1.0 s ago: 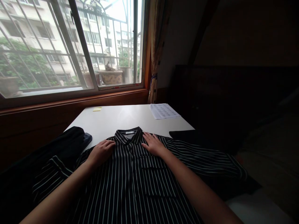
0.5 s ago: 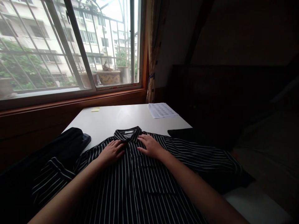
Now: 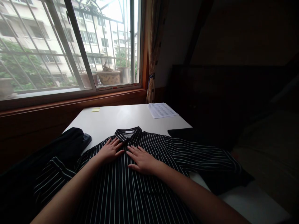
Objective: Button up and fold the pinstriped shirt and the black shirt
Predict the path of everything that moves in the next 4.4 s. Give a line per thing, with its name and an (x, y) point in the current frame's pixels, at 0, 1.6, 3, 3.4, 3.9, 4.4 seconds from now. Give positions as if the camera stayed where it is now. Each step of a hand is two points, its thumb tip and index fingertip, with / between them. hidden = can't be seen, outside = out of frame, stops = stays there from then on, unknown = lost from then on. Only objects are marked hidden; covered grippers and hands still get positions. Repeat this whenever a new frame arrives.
left hand: (124, 151)/(124, 142) (160, 189)/(168, 172) (137, 187)/(142, 160) (132, 176)/(138, 163) (126, 182)/(138, 169) (147, 187)/(154, 171)

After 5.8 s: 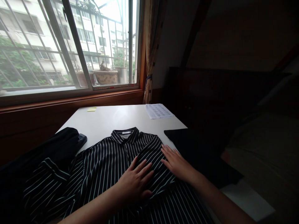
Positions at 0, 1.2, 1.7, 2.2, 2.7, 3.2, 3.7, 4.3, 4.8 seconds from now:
left hand: (152, 194)/(157, 172) (142, 138)/(143, 133) (143, 137)/(142, 130) (146, 145)/(151, 139) (153, 196)/(161, 176) (153, 198)/(161, 179) (126, 158)/(126, 147) (117, 144)/(117, 136) (116, 142)/(115, 134)
right hand: (161, 161)/(159, 149) (143, 142)/(144, 134) unknown

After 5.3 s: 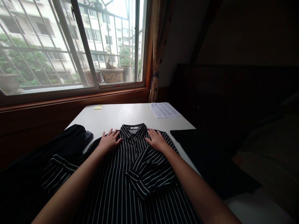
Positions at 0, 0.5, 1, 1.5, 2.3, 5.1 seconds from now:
left hand: (122, 139)/(121, 132) (132, 147)/(133, 140) (130, 141)/(130, 135) (129, 138)/(129, 132) (126, 137)/(127, 133) unknown
right hand: (146, 138)/(148, 130) (145, 140)/(143, 135) (135, 153)/(132, 143) (135, 153)/(132, 143) (135, 152)/(133, 140) (91, 185)/(91, 165)

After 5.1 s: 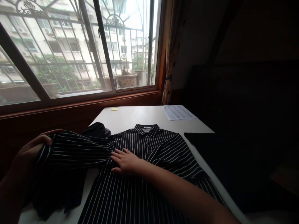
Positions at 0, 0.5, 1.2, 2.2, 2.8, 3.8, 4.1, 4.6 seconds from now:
black shirt with white pinstripes: hidden (141, 177) (145, 177) (146, 177) (145, 177) (147, 177) (148, 175) (148, 175)
right hand: (110, 172)/(110, 156) (106, 162)/(110, 147) (128, 139)/(127, 147) (145, 167)/(141, 146) (147, 167)/(145, 154) unknown

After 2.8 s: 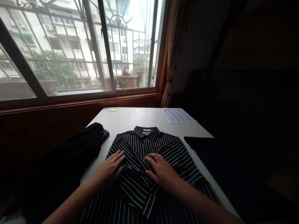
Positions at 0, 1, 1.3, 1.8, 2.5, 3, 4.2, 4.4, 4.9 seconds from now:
black shirt with white pinstripes: (145, 182) (146, 182) (147, 180) (147, 180) (147, 180) (147, 180) (148, 176) stops
left hand: (123, 167)/(127, 156) (126, 139)/(126, 132) (140, 140)/(139, 135) (137, 137)/(138, 133) (136, 136)/(135, 130) (135, 136)/(134, 130) (156, 129)/(154, 124) (155, 129)/(154, 124) (155, 130)/(156, 126)

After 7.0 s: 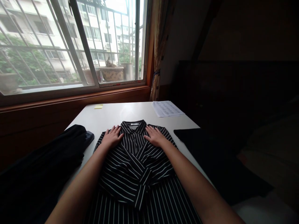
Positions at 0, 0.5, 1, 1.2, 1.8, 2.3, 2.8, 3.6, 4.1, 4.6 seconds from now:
black shirt with white pinstripes: (136, 172) (133, 163) (134, 160) (133, 161) (135, 166) (135, 163) (135, 153) (135, 158) (135, 160) (136, 163)
right hand: (144, 136)/(145, 128) (141, 130)/(142, 124) (141, 129)/(141, 123) (142, 128)/(143, 123) (166, 154)/(164, 142) (164, 148)/(162, 139) (158, 137)/(157, 130) (180, 169)/(176, 157) (202, 192)/(192, 176) (177, 200)/(173, 198)

